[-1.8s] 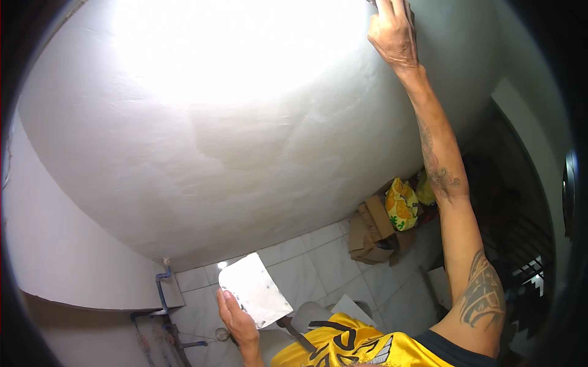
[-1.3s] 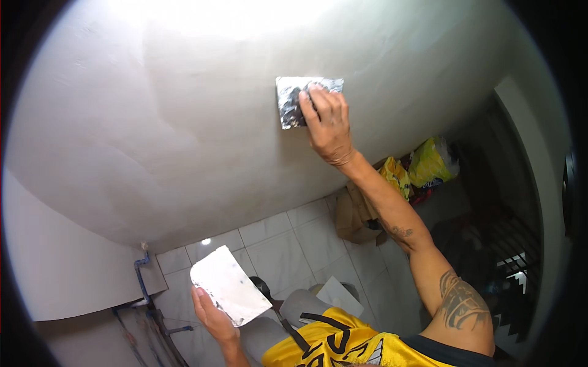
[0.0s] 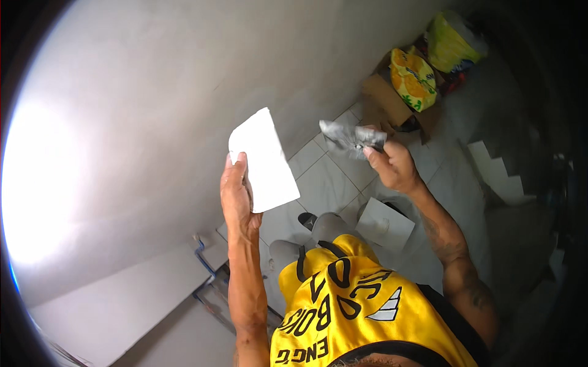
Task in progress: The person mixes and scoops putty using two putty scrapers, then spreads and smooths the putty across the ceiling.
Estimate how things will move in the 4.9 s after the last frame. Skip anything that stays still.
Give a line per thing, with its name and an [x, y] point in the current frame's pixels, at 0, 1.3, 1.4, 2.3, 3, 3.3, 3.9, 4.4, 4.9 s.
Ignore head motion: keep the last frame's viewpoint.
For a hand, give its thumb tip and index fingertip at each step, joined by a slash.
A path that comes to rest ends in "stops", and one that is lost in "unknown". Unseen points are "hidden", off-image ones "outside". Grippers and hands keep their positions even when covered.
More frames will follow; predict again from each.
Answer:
white putty scraper: [265, 161] [369, 163] [373, 161] [323, 204] [374, 198] [374, 195] [356, 182] [228, 250] [238, 277]
dark metal putty scraper: [352, 139] [372, 220] [377, 236] [358, 257] [357, 240] [360, 238] [375, 230] [326, 291] [311, 254]
white rectangular mixing board: [384, 227] [384, 227] [384, 227] [384, 227] [367, 217] [363, 216] [363, 209] [366, 214] [366, 214]
dark bucket: [391, 210] [391, 210] [391, 210] [391, 210] [387, 208] [387, 204] [375, 180] [367, 180] [367, 180]
left hand: [244, 155]/[253, 144] [371, 140]/[383, 140] [372, 144]/[382, 144] [324, 191]/[325, 194] [380, 191]/[377, 196] [379, 186]/[377, 190] [353, 170]/[357, 172] [217, 237]/[229, 239] [218, 276]/[228, 264]
right hand: [365, 154]/[353, 144] [387, 208]/[386, 215] [388, 231]/[387, 235] [359, 260]/[357, 258] [357, 245]/[358, 242] [362, 243]/[363, 240] [378, 233]/[379, 227] [331, 296]/[331, 285] [324, 253]/[312, 238]

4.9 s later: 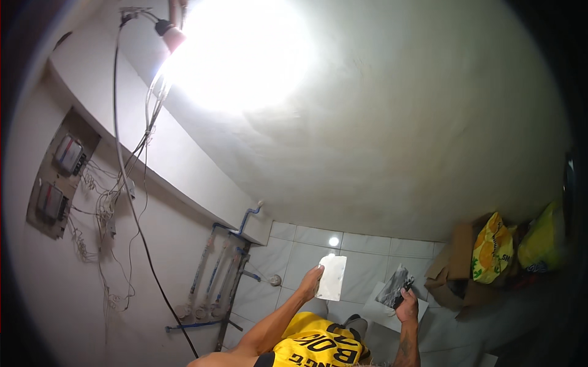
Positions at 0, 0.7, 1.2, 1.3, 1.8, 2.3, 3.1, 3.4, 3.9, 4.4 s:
white putty scraper: [331, 277] [334, 257] [310, 257] [307, 256] [309, 254] [308, 252] [308, 250] [315, 244] [321, 246] [324, 246]
dark metal putty scraper: [395, 287] [419, 22] outside [357, 16] outside outside outside [398, 7] [380, 0] outside
left hand: [322, 266]/[330, 265] [323, 248]/[332, 244] [296, 247]/[305, 242] [291, 246]/[300, 241] [293, 243]/[302, 240] [293, 241]/[302, 238] [294, 237]/[303, 234] [300, 231]/[310, 228] [305, 233]/[317, 229] [309, 233]/[319, 230]
right hand: [404, 289]/[401, 279] [425, 43]/[421, 27] [364, 0]/outside [352, 25]/[348, 16] [365, 4]/outside outside outside [411, 9]/outside [384, 5]/outside outside

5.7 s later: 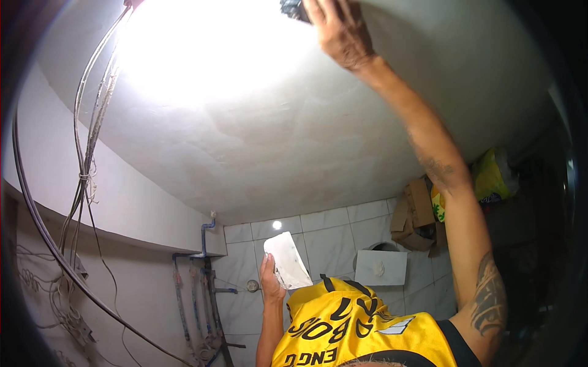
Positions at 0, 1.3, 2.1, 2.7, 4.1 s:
white putty scraper: [288, 261] [295, 235] [394, 271] [406, 255] [425, 255]
dark metal putty scraper: [299, 8] [364, 185] [433, 282] [462, 276] [438, 260]
left hand: [269, 256]/[277, 247] [283, 229]/[290, 224] [392, 260]/[390, 256] [407, 246]/[406, 239] [425, 244]/[422, 242]
right hand: [314, 25]/[304, 8] [370, 199]/[363, 189] [435, 286]/[434, 285] [464, 280]/[467, 275] [447, 252]/[434, 257]

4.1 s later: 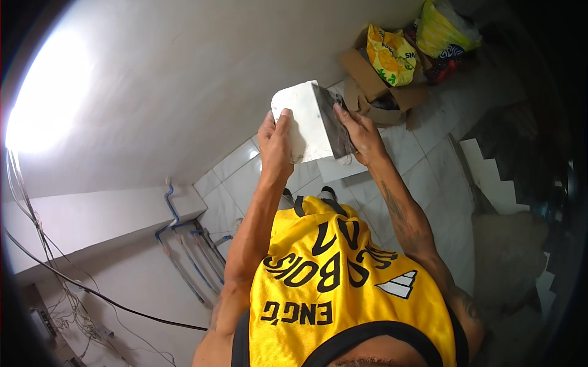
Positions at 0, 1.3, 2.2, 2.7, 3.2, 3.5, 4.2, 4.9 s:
white putty scraper: [301, 122] [305, 115] [281, 94] [291, 103] [291, 105] [298, 107] [283, 114] [282, 112]
dark metal putty scraper: [335, 121] [341, 101] [347, 114] [333, 116] [334, 122] [331, 106] [339, 101] [334, 119]
left hand: [285, 111]/[291, 109] [284, 105]/[290, 102] [257, 87]/[268, 86] [270, 93]/[276, 101] [276, 97]/[281, 100] [281, 98]/[285, 104] [260, 107]/[268, 106] [262, 103]/[269, 101]
right hand: [338, 107]/[331, 119] [342, 93]/[339, 109] [336, 109]/[338, 129] [324, 90]/[322, 120] [315, 112]/[310, 101] [316, 102]/[308, 96] [332, 103]/[329, 117] [330, 102]/[336, 117]

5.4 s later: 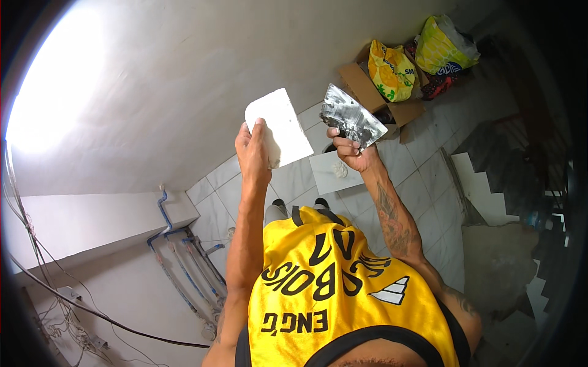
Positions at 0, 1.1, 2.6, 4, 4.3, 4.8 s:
white putty scraper: [278, 128] [272, 127] [299, 116] [310, 205] [311, 203] [320, 186]
dark metal putty scraper: [352, 117] [333, 138] [300, 165] [347, 197] [341, 187] [347, 183]
left hand: [259, 120]/[265, 118] [255, 117]/[263, 116] [283, 134]/[293, 135] [302, 197]/[302, 197] [304, 196]/[303, 194] [313, 177]/[312, 178]
right hand: [349, 119]/[336, 121] [347, 132]/[345, 115] [325, 181]/[311, 168] [349, 199]/[349, 196] [341, 191]/[341, 191] [352, 188]/[350, 184]

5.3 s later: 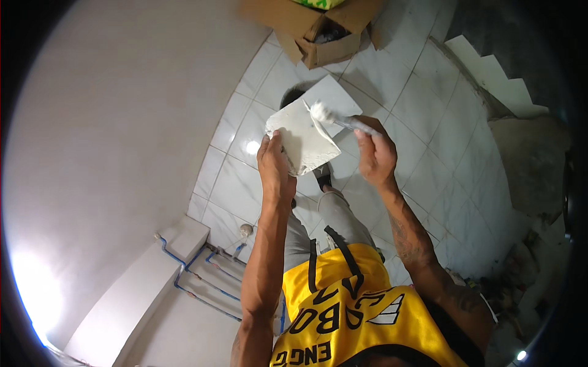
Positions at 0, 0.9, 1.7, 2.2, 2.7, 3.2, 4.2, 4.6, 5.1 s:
white putty scraper: [302, 138] [180, 85] [125, 209] [137, 233] [141, 220] [133, 220] [134, 236] [118, 253] [100, 261]
dark metal putty scraper: [349, 123] [399, 100] [170, 152] [141, 195] [136, 198] [131, 207] [68, 199] [111, 264] [127, 189]
left hand: [276, 132]/[287, 129] [135, 115]/[162, 89] [133, 217]/[107, 235] [149, 237]/[123, 255] [152, 229]/[127, 242] [138, 230]/[119, 239] [127, 253]/[125, 231] [111, 260]/[113, 241] [94, 276]/[95, 252]
right hand: [358, 134]/[352, 123] [431, 115]/[420, 96] [191, 144]/[174, 123] [146, 187]/[135, 175] [138, 195]/[129, 179] [135, 204]/[122, 188] [105, 224]/[95, 215] [135, 247]/[110, 284] [161, 183]/[123, 201]

